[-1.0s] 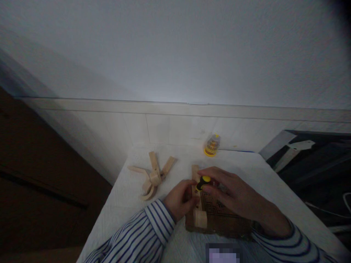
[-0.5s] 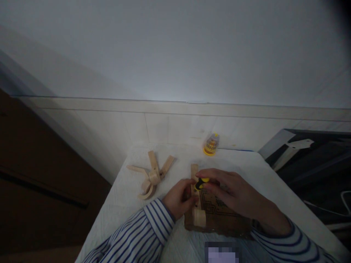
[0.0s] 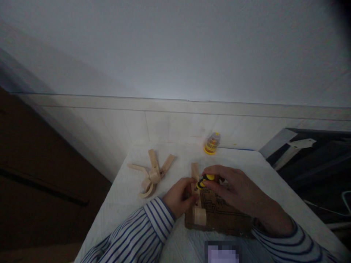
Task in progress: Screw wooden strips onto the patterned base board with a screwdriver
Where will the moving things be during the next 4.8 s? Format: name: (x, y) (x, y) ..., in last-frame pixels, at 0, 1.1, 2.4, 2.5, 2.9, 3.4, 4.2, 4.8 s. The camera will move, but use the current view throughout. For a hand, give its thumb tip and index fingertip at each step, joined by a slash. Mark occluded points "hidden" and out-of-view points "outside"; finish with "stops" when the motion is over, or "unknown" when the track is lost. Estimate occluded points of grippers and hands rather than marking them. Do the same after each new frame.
right hand: (206, 182)/(203, 178) (210, 187)/(194, 175) (205, 184)/(199, 173) (205, 186)/(195, 178) (207, 184)/(195, 175) (204, 184)/(198, 177) (204, 186)/(193, 175) (201, 185)/(193, 177)

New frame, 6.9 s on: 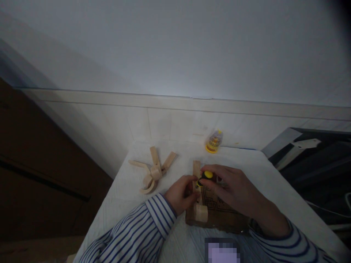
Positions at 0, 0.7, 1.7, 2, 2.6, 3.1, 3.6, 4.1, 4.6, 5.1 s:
right hand: (203, 182)/(200, 174) (209, 185)/(195, 171) (204, 185)/(197, 172) (207, 186)/(193, 172) (205, 184)/(194, 172) (203, 184)/(197, 177) (208, 187)/(194, 173) (204, 183)/(194, 175) (201, 181)/(204, 180) (204, 184)/(193, 172)

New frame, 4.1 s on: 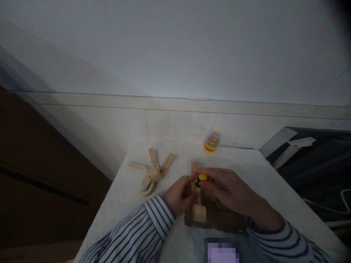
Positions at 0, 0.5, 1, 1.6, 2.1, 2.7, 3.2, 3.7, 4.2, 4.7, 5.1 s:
right hand: (202, 183)/(192, 175) (199, 181)/(201, 180) (201, 184)/(190, 172) (198, 181)/(191, 174) (197, 180)/(197, 178) (203, 182)/(192, 174) (200, 181)/(195, 174) (199, 180)/(192, 170) (204, 178)/(193, 168) (204, 177)/(197, 170) (201, 181)/(199, 175)

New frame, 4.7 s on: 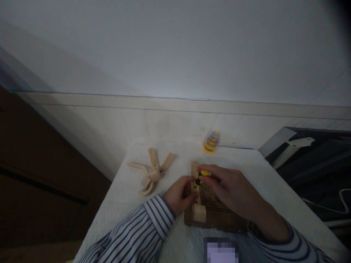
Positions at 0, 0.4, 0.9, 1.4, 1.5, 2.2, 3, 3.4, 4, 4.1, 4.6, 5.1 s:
yellow and black screwdriver: (200, 178) (202, 177) (202, 183) (203, 180) (202, 180) (202, 178) (217, 178) (219, 188) (208, 174) stops
left hand: (196, 195)/(196, 180) (197, 196)/(197, 182) (197, 196)/(198, 180) (196, 195)/(197, 180) (196, 195)/(198, 180) (196, 195)/(196, 180) (198, 197)/(197, 182) (197, 199)/(195, 188) (202, 222)/(198, 216) (202, 222)/(197, 220) (202, 222)/(198, 218) (203, 223)/(201, 214)
right hand: (204, 177)/(197, 169) (201, 180)/(199, 175) (203, 189)/(189, 174) (201, 186)/(191, 179) (201, 185)/(192, 180) (201, 183)/(193, 174) (216, 170)/(208, 159) (212, 165)/(205, 162) (198, 168)/(197, 161) (197, 169)/(196, 164) (199, 169)/(197, 165) (200, 170)/(197, 163)

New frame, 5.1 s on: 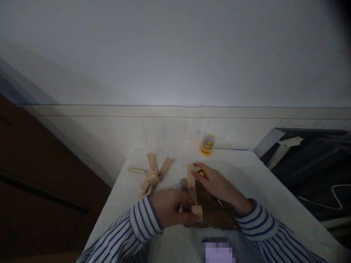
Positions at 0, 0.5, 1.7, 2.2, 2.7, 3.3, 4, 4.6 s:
yellow and black screwdriver: (203, 175) (207, 203) (220, 215) (222, 203) (230, 209) stops
curved wooden strip with holes: (192, 192) (192, 196) (191, 201) (193, 203) stops
brown patterned base board: (208, 204) (209, 210) (202, 194) (197, 189) stops
left hand: (196, 220)/(195, 213) (170, 192)/(170, 185) (178, 179)/(172, 178) (177, 198)/(171, 199) (184, 211)/(181, 185) (183, 206)/(178, 184) (183, 205)/(177, 186) (183, 207)/(177, 187)
right hand: (195, 172)/(192, 165) (195, 208)/(192, 200) (214, 221)/(207, 212) (222, 209)/(212, 197) (221, 209)/(211, 194) (220, 209)/(211, 193) (219, 210)/(213, 199) (221, 211)/(214, 200)

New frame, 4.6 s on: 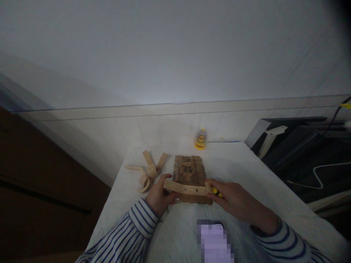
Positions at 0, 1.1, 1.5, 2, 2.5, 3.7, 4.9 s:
yellow and black screwdriver: (217, 192) (221, 215) (204, 218) (199, 219) (201, 219) (215, 204) (208, 184)
curved wooden strip with holes: (188, 189) (187, 196) (187, 195) (187, 195) (187, 195) (191, 194) (193, 192)
left hand: (178, 195)/(173, 178) (151, 227)/(155, 226) (152, 227)/(156, 226) (169, 213)/(160, 208) (166, 213)/(167, 207) (195, 207)/(189, 180) (193, 197)/(193, 181)
right hand: (210, 194)/(205, 186) (211, 215)/(207, 212) (199, 222)/(193, 215) (195, 224)/(188, 217) (196, 221)/(190, 215) (204, 206)/(202, 203) (205, 187)/(206, 187)

